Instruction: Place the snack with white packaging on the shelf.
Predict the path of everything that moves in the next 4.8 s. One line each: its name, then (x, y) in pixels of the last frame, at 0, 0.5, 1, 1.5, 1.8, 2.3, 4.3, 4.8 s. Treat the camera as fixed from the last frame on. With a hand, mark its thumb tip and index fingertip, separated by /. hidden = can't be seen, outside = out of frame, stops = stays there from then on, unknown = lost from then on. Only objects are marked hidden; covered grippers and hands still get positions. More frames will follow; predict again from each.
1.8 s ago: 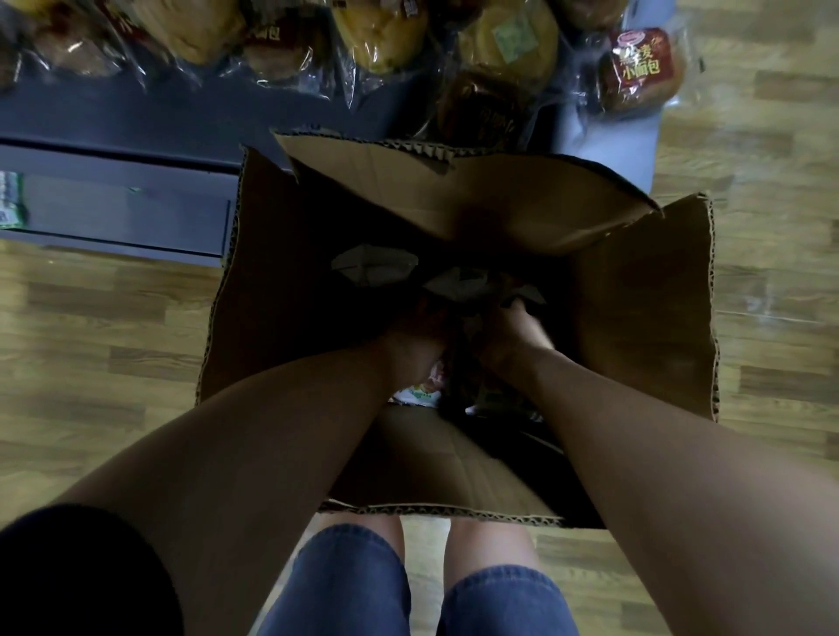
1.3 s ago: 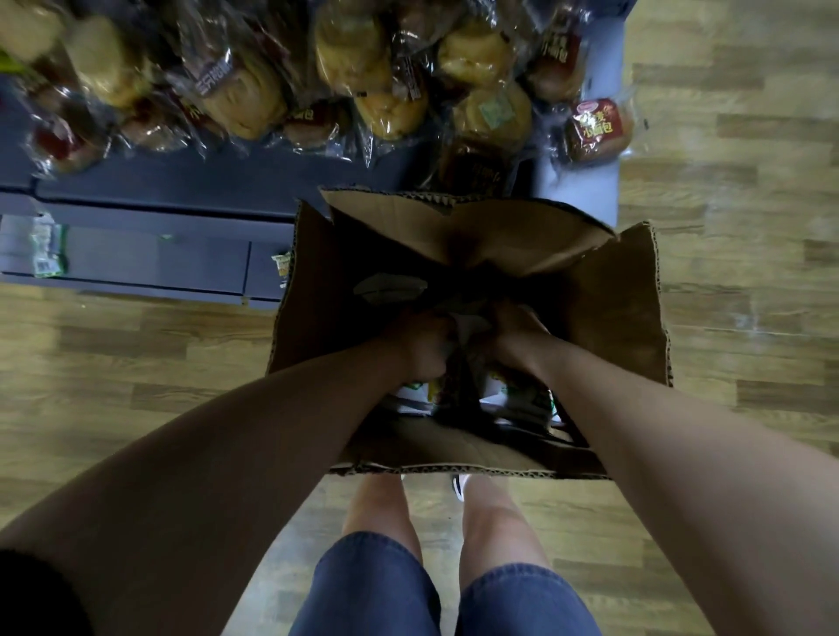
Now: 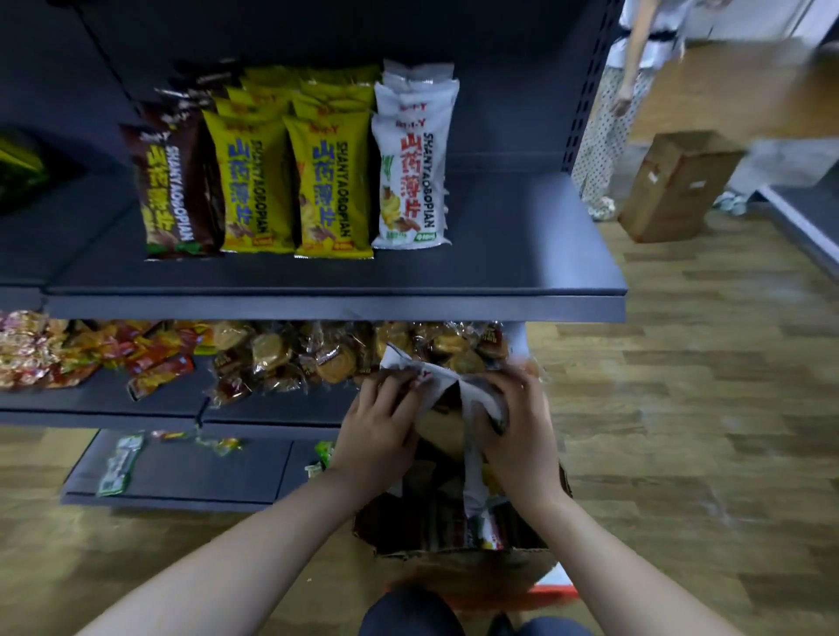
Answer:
white snack bag: (413, 407) (405, 322) (434, 185) (508, 107) (504, 104) (490, 116) (487, 75) (487, 75)
white snack bag: (482, 433) (468, 356) (498, 199) (555, 130) (554, 139) (532, 133) (486, 113) (483, 116)
left hand: (406, 421)/(424, 375) (404, 341)/(420, 283) (437, 197)/(451, 129) (509, 119)/(520, 65) (503, 124)/(510, 78) (490, 141)/(484, 98) (516, 108)/(466, 116) unknown
right hand: (476, 405)/(482, 375) (469, 313)/(470, 281) (506, 158)/(523, 125) (564, 95)/(579, 73) (559, 107)/(573, 89) (535, 101)/(546, 81) (462, 159)/(469, 150) unknown

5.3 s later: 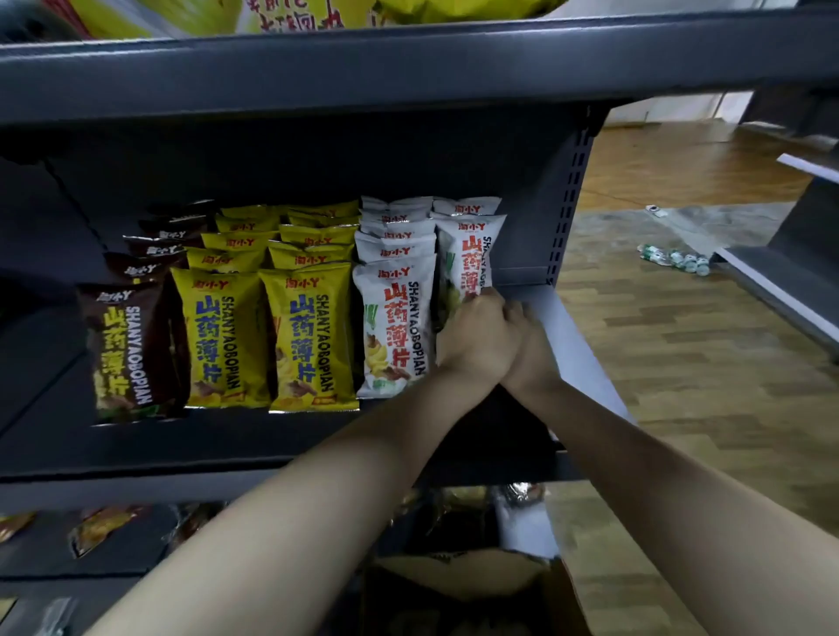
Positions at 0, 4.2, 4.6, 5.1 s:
white snack bag: hidden outside outside (516, 635)
left hand: (502, 305)/(499, 306) outside outside/(457, 612) outside/(460, 585)
right hand: (487, 330)/(485, 331) outside/(477, 630) outside/(490, 602) (508, 635)/(502, 591)

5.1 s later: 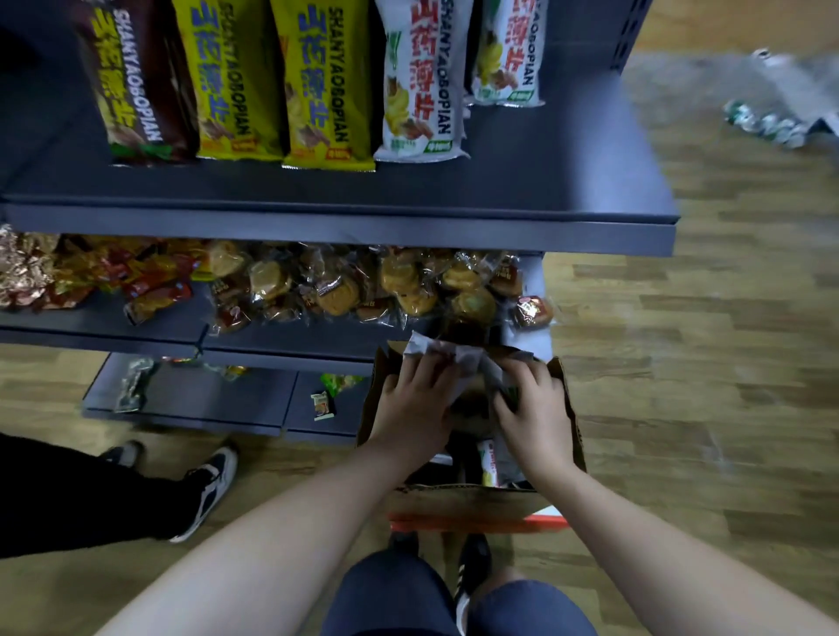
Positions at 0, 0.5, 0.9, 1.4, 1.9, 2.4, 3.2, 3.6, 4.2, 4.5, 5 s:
white snack bag: (439, 380) (422, 331) (412, 203) (452, 10) outside (534, 2) (530, 16) outside stops
white snack bag: (503, 393) (522, 370) (525, 247) (550, 81) (623, 45) (629, 31) (599, 33) (545, 12) (543, 6) (538, 22) (532, 30)
left hand: (449, 401)/(460, 351) (434, 363)/(444, 313) (430, 251)/(440, 181) (476, 56)/outside (550, 45)/outside (536, 35)/outside (542, 44)/outside (509, 36)/(516, 0) (512, 25)/(508, 11) (537, 72)/outside (519, 88)/(534, 18)
right hand: (496, 393)/(497, 362) (513, 345)/(516, 304) (525, 206)/(532, 154) (557, 32)/outside (636, 3)/outside (630, 5)/outside (600, 3)/outside outside (502, 27)/outside (499, 95)/(555, 27) (507, 113)/(554, 20)

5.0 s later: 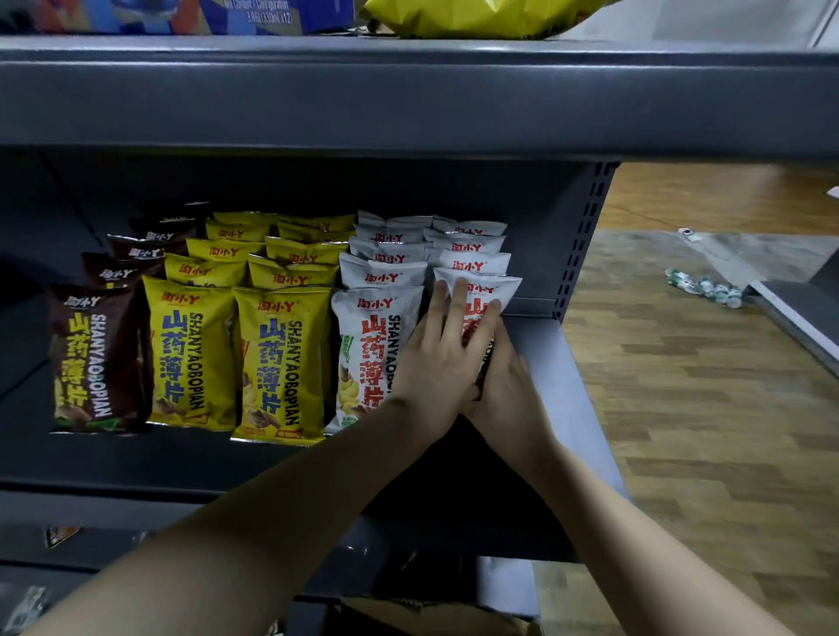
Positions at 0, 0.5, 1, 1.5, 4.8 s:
left hand: (468, 359)/(476, 309) (474, 354)/(479, 326) (425, 484)/(442, 464) outside unknown
right hand: (458, 381)/(494, 309) (455, 377)/(489, 322) (477, 391)/(493, 380) (458, 619)/(442, 592) unknown

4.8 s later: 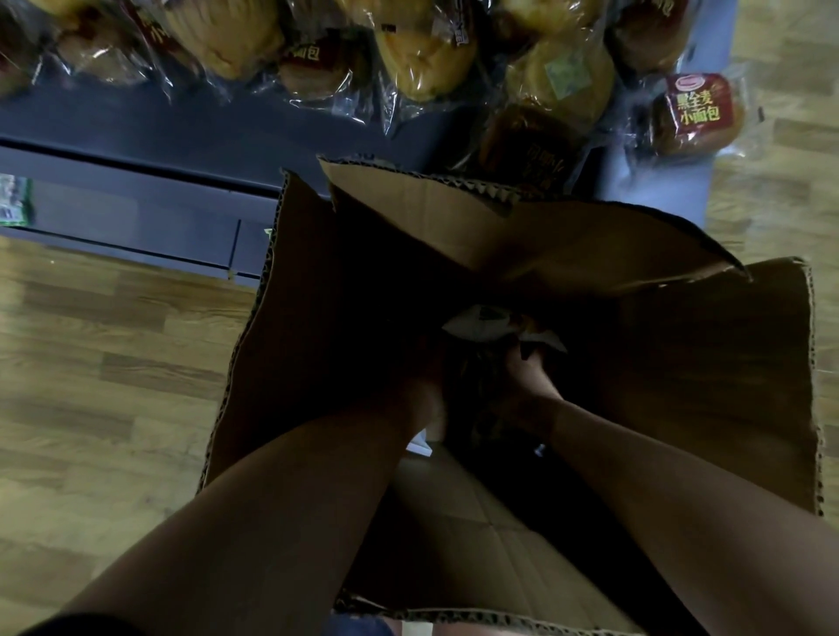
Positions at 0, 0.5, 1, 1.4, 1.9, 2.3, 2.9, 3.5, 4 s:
white snack bag: hidden hidden (428, 407) (433, 380) (429, 313) (403, 213) hidden hidden hidden
white snack bag: hidden hidden (536, 423) (572, 401) (748, 449) hidden hidden hidden hidden

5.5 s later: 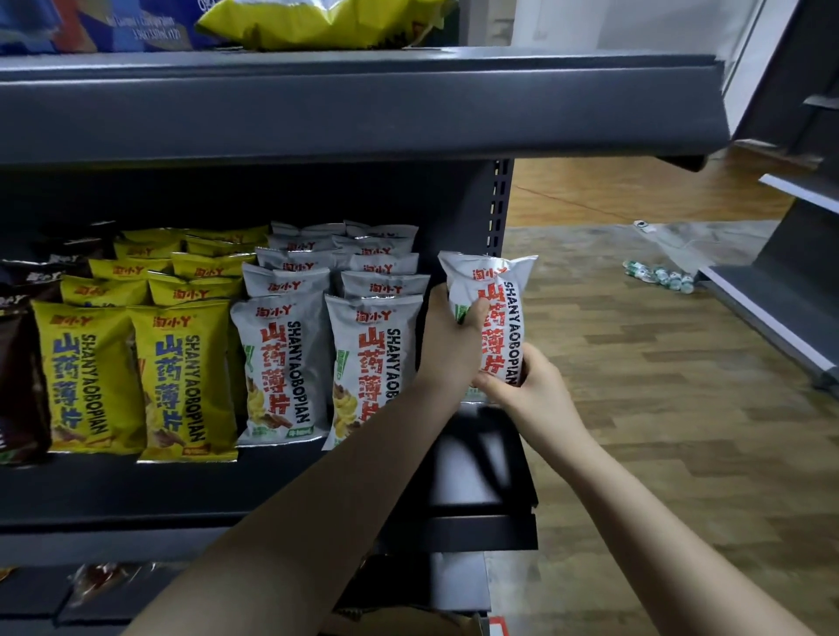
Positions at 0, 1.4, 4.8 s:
white snack bag: (490, 321) (455, 275) hidden
left hand: (475, 299)/(464, 294) (447, 310)/(441, 302) unknown
right hand: (473, 376)/(486, 353) (456, 309)/(466, 317) unknown

